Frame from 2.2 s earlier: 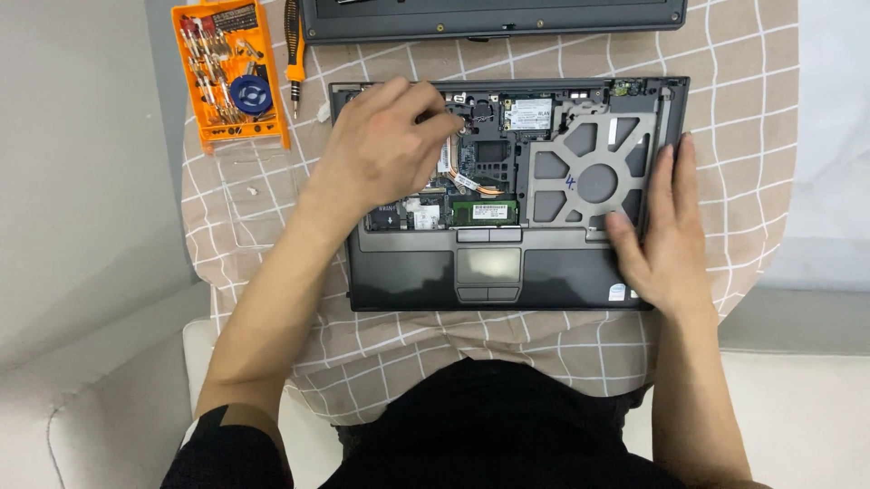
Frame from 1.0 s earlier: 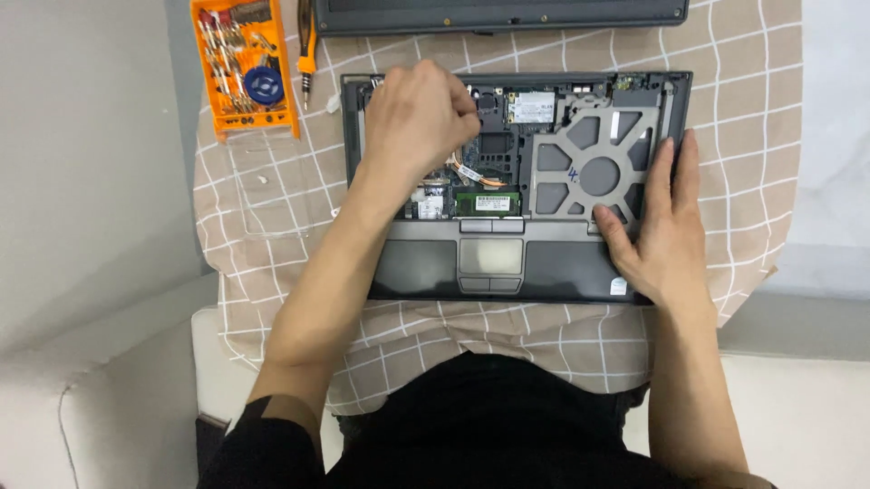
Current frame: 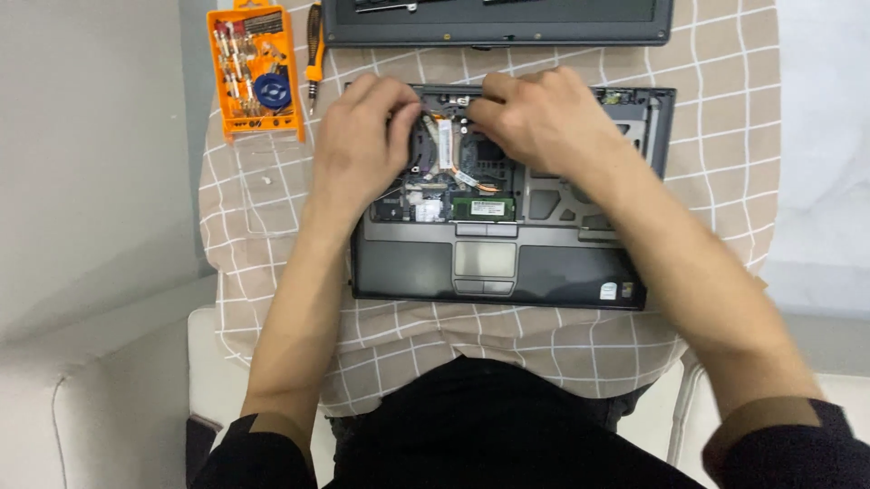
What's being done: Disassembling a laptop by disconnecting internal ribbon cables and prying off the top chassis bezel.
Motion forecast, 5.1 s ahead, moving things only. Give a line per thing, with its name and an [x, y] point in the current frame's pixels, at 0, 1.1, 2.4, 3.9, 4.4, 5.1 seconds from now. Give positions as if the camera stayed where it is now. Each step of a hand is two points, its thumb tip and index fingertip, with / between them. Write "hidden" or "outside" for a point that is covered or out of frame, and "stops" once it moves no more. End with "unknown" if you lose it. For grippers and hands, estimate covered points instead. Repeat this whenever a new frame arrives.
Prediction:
left hand: [405, 109]/[407, 104] [362, 106]/[350, 63] [361, 109]/[353, 77] [464, 115]/[462, 118] [459, 115]/[445, 94] [394, 94]/[400, 88]
right hand: [485, 117]/[494, 109] [491, 117]/[487, 107] [481, 124]/[469, 108] [486, 135]/[492, 89] [473, 147]/[476, 111] [470, 145]/[490, 136]

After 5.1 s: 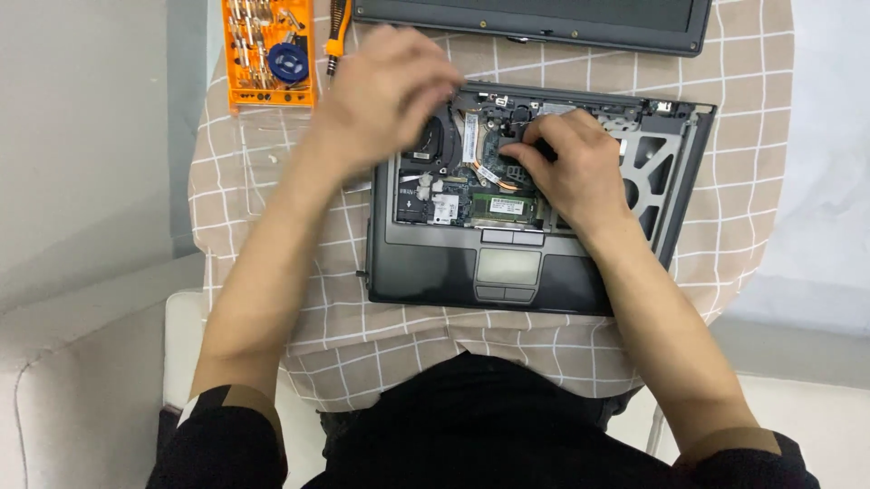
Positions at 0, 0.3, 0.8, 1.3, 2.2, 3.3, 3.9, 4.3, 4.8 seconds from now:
left hand: [441, 86]/[450, 80] [476, 134]/[491, 121] [481, 127]/[480, 121] [489, 119]/[483, 118] [476, 131]/[486, 120] [481, 134]/[481, 118] [484, 134]/[482, 118] [488, 141]/[493, 122] [485, 144]/[491, 122]
right hand: [507, 147]/[532, 141] [507, 146]/[526, 134] [509, 141]/[523, 131] [517, 143]/[522, 128] [523, 140]/[536, 125] stops

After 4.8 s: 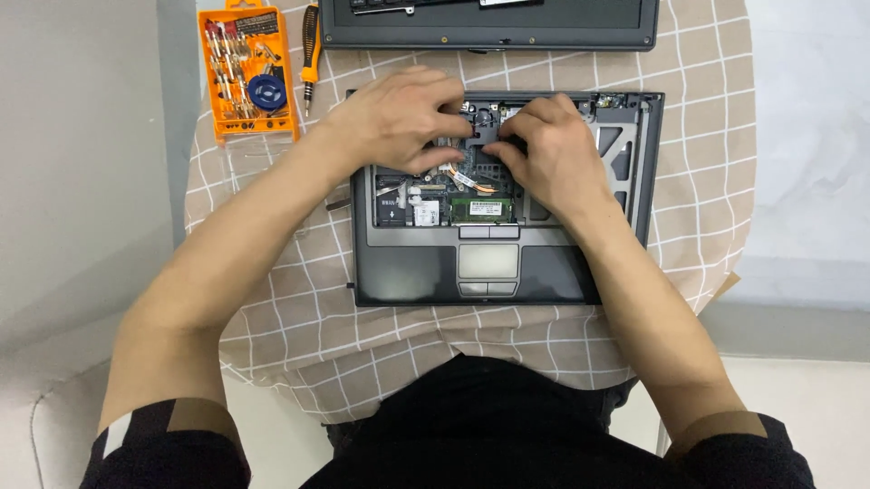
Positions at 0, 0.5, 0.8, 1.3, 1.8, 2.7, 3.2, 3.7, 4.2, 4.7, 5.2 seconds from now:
gray laptop top chassis bezel with touchpad: [502, 202] [499, 203] [500, 202] [499, 205] [514, 206] [547, 260] [545, 257] [545, 256] [544, 271] [525, 261] [506, 302]
left hand: [456, 153]/[459, 132] [465, 149]/[452, 132] [467, 149]/[449, 131] [465, 147]/[457, 129] [356, 146]/[360, 134] [468, 128]/[446, 109] [474, 151]/[455, 124] [470, 185]/[463, 107] [531, 212]/[511, 208] [498, 196]/[497, 177] [520, 211]/[512, 193]
right hand: [496, 147]/[505, 134] [496, 146]/[503, 134] [496, 145]/[504, 134] [497, 146]/[505, 135] [504, 148]/[521, 136] [554, 197]/[584, 194] [553, 197]/[582, 193] [556, 194]/[583, 190] [556, 210]/[585, 207] [533, 200]/[561, 193] [548, 224]/[576, 206]

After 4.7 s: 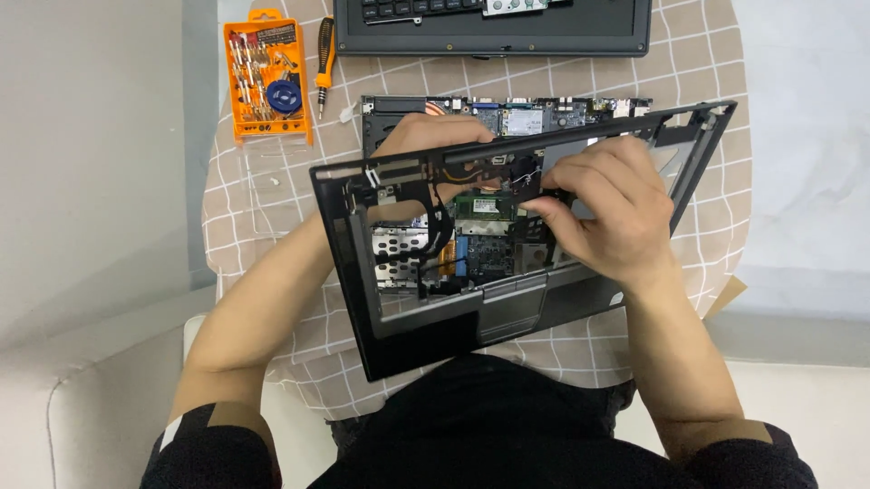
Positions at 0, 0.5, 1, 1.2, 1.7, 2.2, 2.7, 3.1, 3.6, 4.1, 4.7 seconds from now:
gray laptop top chassis bezel with touchpad: [517, 249] [495, 280] [499, 288] [500, 291] [497, 289] [491, 287] [493, 293] [489, 291] [488, 292] [489, 280] [512, 196]
left hand: [490, 188]/[488, 171] [505, 194]/[498, 178] [516, 199]/[510, 182] [516, 201]/[510, 186] [502, 189]/[507, 183] [515, 202]/[506, 187] [508, 194]/[505, 179] [511, 202]/[505, 191] [506, 202]/[503, 189] [489, 201]/[489, 174] [368, 164]/[336, 114]
right hand: [523, 192]/[548, 185] [535, 211]/[560, 194] [531, 214]/[561, 197] [531, 216]/[562, 195] [530, 217]/[559, 200] [525, 214]/[551, 198] [528, 220]/[554, 201] [523, 221]/[553, 202] [524, 220]/[551, 204] [524, 214]/[552, 197] [512, 132]/[530, 128]

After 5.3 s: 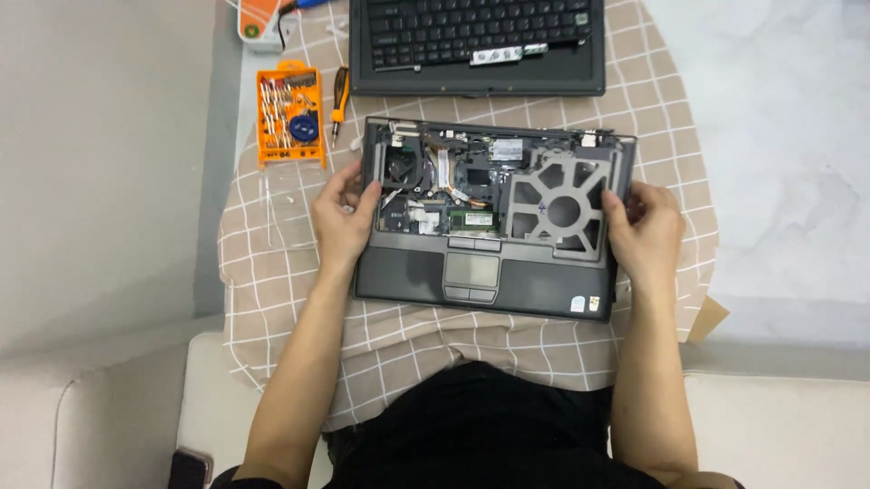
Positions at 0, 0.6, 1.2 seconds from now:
left hand: [378, 183]/[362, 162] [385, 204]/[364, 170] [386, 197]/[365, 166]
right hand: [603, 198]/[622, 192] [624, 181]/[623, 176] [619, 174]/[622, 169]

